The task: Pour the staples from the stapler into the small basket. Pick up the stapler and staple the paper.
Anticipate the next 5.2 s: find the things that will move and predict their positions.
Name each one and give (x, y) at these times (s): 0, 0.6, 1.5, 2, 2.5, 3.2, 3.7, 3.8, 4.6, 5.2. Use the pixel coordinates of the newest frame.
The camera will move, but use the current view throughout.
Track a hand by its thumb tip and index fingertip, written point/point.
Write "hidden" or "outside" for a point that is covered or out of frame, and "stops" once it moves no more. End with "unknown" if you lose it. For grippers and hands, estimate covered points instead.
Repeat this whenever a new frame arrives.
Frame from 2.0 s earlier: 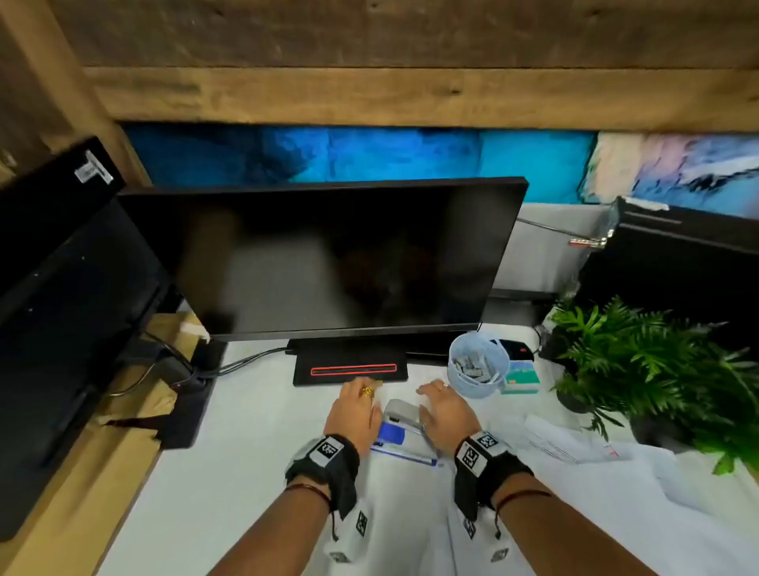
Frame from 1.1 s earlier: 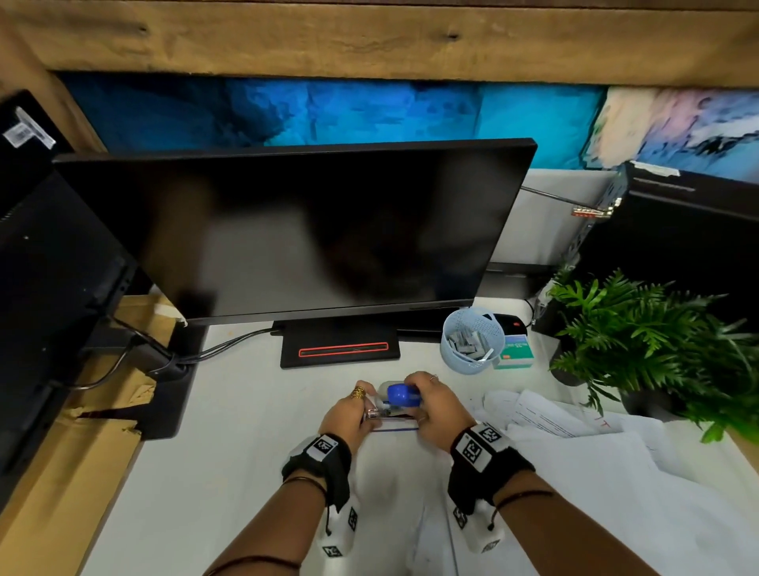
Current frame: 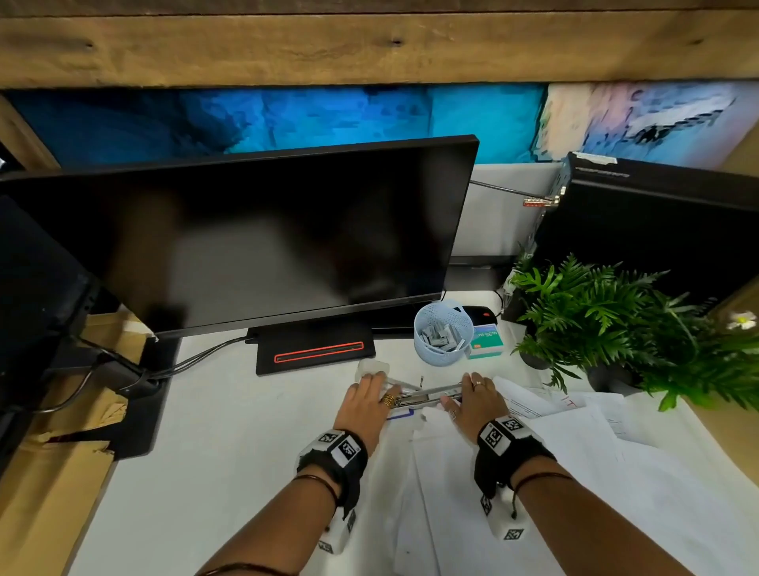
blue and white stapler: (417, 400) (434, 399) (430, 400) (416, 401) (423, 398) (415, 401) (405, 403) (401, 403) (368, 413) (379, 381)
left hand: (376, 412)/(398, 378) (446, 331)/(447, 325) (445, 333)/(442, 334) (451, 333)/(452, 326) (403, 391)/(403, 380) (384, 402)/(385, 395) (365, 410)/(374, 372) (360, 409)/(364, 383) (369, 459)/(347, 382) (388, 455)/(362, 404)
right hand: (444, 393)/(468, 371) (463, 387)/(471, 384) (464, 385)/(470, 385) (462, 386)/(470, 387) (461, 384)/(469, 384) (461, 388)/(469, 385) (460, 387)/(469, 381) (455, 388)/(467, 379) (374, 414)/(371, 397) (380, 409)/(392, 384)

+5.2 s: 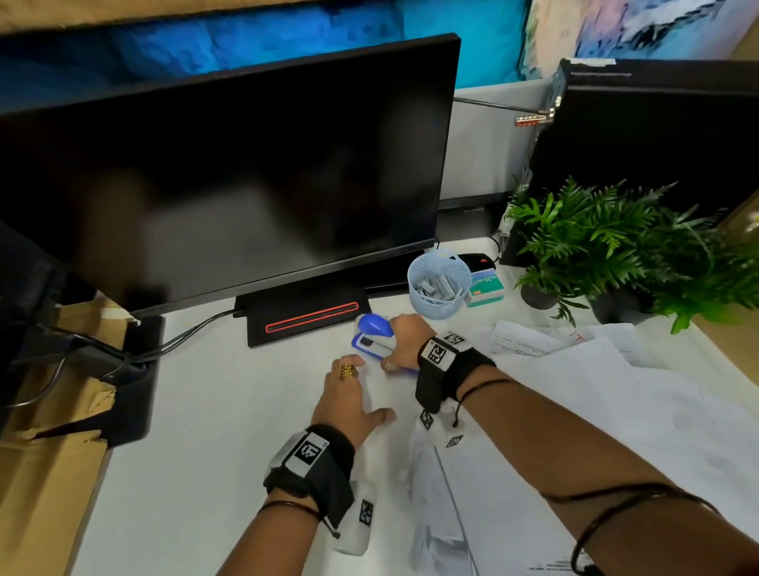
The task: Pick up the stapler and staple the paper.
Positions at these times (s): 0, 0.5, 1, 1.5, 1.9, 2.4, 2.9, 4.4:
blue and white stapler: (377, 337) (539, 355) (648, 503) (622, 500) (608, 507) (651, 520) (616, 547) outside
blank white paper sheets: (551, 439) (509, 465) (533, 545) (503, 569) (518, 564) outside outside outside
left hand: (394, 409)/(362, 361) (463, 421)/(439, 366) (416, 456)/(400, 442) (419, 535)/(393, 484) (461, 462)/(388, 400) (437, 446)/(421, 424) (455, 498)/(443, 496) outside/(499, 565)
right hand: (382, 365)/(392, 339) (513, 361)/(537, 332) (592, 472)/(606, 459) (579, 483)/(580, 451) (572, 497)/(577, 455) (594, 512)/(625, 458) (625, 480)/(632, 475) (659, 499)/(635, 520)

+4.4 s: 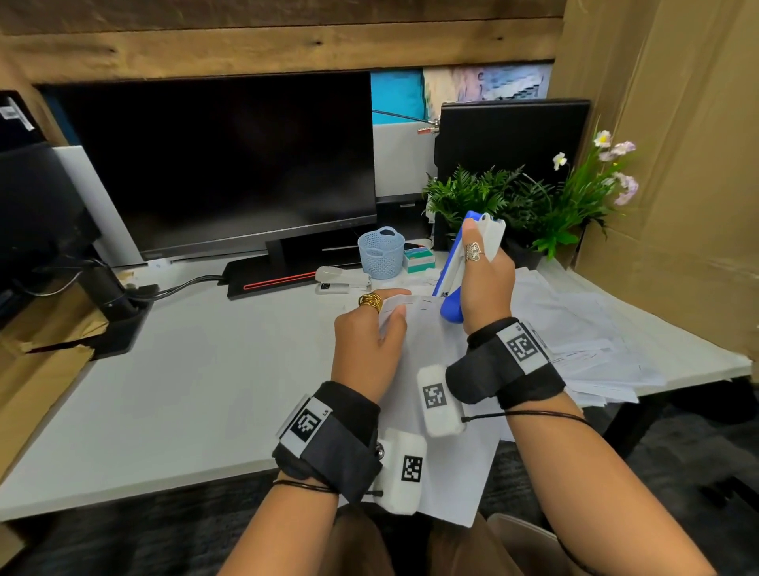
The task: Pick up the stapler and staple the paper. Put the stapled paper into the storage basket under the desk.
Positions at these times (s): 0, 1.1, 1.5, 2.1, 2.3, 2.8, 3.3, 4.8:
blue and white stapler: (463, 264) (466, 278) (422, 293) (320, 358) (312, 363) (319, 364) (326, 366) (326, 366)
blank white paper sheets: (433, 410) (425, 430) (398, 456) (272, 495) (266, 506) (331, 446) (416, 442) (549, 527)
left hand: (396, 300)/(393, 318) (424, 302)/(417, 303) (391, 320)/(384, 311) (265, 388)/(260, 387) (263, 389)/(258, 385) (310, 349)/(315, 347) (393, 375)/(390, 380) (531, 392)/(528, 365)
right hand: (465, 220)/(457, 239) (458, 233)/(453, 253) (411, 248)/(409, 263) (318, 341)/(329, 336) (310, 363)/(324, 346) (369, 368)/(360, 355) (458, 380)/(445, 373) (591, 498)/(578, 495)

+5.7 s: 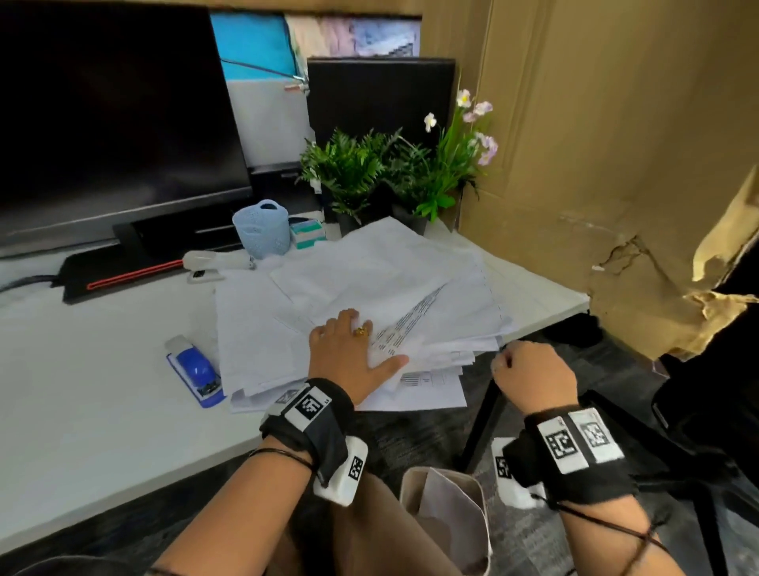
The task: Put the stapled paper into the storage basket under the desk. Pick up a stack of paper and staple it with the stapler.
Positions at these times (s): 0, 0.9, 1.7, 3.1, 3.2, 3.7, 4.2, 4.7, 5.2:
blue and white stapler: (196, 372) (196, 372) (196, 372) (196, 372) (196, 372) (208, 307) (223, 233) (296, 237) (299, 238)
creased white paper stack: (362, 279) (358, 304) (341, 280) (26, 392) (17, 418) (28, 477) (113, 421) (135, 385) (136, 368)
left hand: (410, 358)/(370, 316) (365, 374)/(365, 355) (280, 253)/(249, 221) outside outside outside (57, 312)/(26, 296) (20, 279)/(17, 283) (48, 287)/(25, 276)
right hand: (502, 352)/(507, 365) (414, 295)/(466, 271) (412, 259)/(402, 248) (180, 287)/(183, 294) (149, 308)/(157, 295) (172, 366)/(189, 344) (215, 203)/(231, 199) (280, 201)/(291, 199) (284, 189)/(290, 208)

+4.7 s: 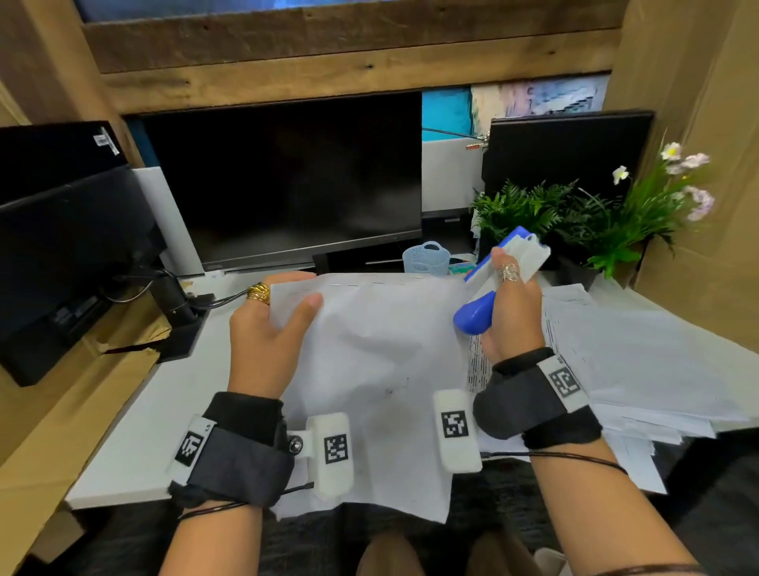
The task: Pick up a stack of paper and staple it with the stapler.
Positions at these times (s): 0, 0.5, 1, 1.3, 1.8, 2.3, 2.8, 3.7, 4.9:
blue and white stapler: (496, 281) (498, 283) (450, 301) (456, 310) (424, 305) (367, 323) (346, 375) hidden (360, 385)
creased white paper stack: (374, 386) (391, 373) (417, 462) (401, 404) (375, 407) (336, 445) (299, 506) (360, 423) (515, 454)
left hand: (314, 293)/(307, 295) (333, 301)/(327, 292) (443, 347)/(399, 325) (396, 330)/(357, 345) (377, 333)/(343, 346) (328, 357)/(293, 380) (287, 397)/(263, 392) (326, 374)/(320, 378) (461, 410)/(456, 390)
right hand: (488, 249)/(492, 247) (491, 239)/(492, 255) (427, 273)/(432, 276) (446, 258)/(436, 278) (405, 266)/(407, 282) (340, 286)/(346, 302) (337, 370)/(358, 366) (408, 378)/(389, 367) (550, 408)/(551, 375)

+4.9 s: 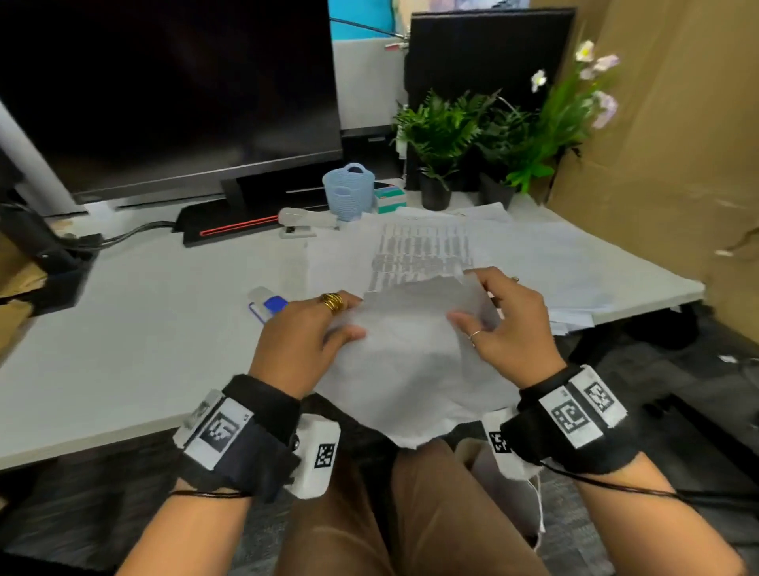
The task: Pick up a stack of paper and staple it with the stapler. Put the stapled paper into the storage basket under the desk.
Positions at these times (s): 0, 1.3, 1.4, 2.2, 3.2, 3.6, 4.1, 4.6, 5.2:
blue and white stapler: (269, 306) (269, 306) (269, 306) (269, 306) (269, 306) (269, 306) (269, 306) (276, 316) (284, 328)
creased white paper stack: (409, 356) (501, 443) (506, 448) (489, 462) (513, 476) (513, 476) (513, 476) hidden hidden
printed paper stack: (421, 253) (421, 253) (421, 253) (421, 253) (421, 253) (414, 268) (395, 257) (295, 283) (194, 391)
left hand: (368, 325)/(364, 307) (493, 338)/(482, 302) (493, 338)/(483, 302) (494, 338)/(482, 302) (499, 339)/(475, 304) (415, 318)/(439, 292) (377, 321)/(382, 287) (250, 167)/(210, 116) (144, 274)/(143, 261)
right hand: (450, 313)/(452, 282) (557, 404)/(556, 405) (557, 413)/(559, 413) (522, 447)/(514, 447) (535, 393)/(542, 388) (494, 284)/(496, 296) (456, 284)/(452, 257) (374, 289)/(359, 265) (254, 312)/(279, 297)

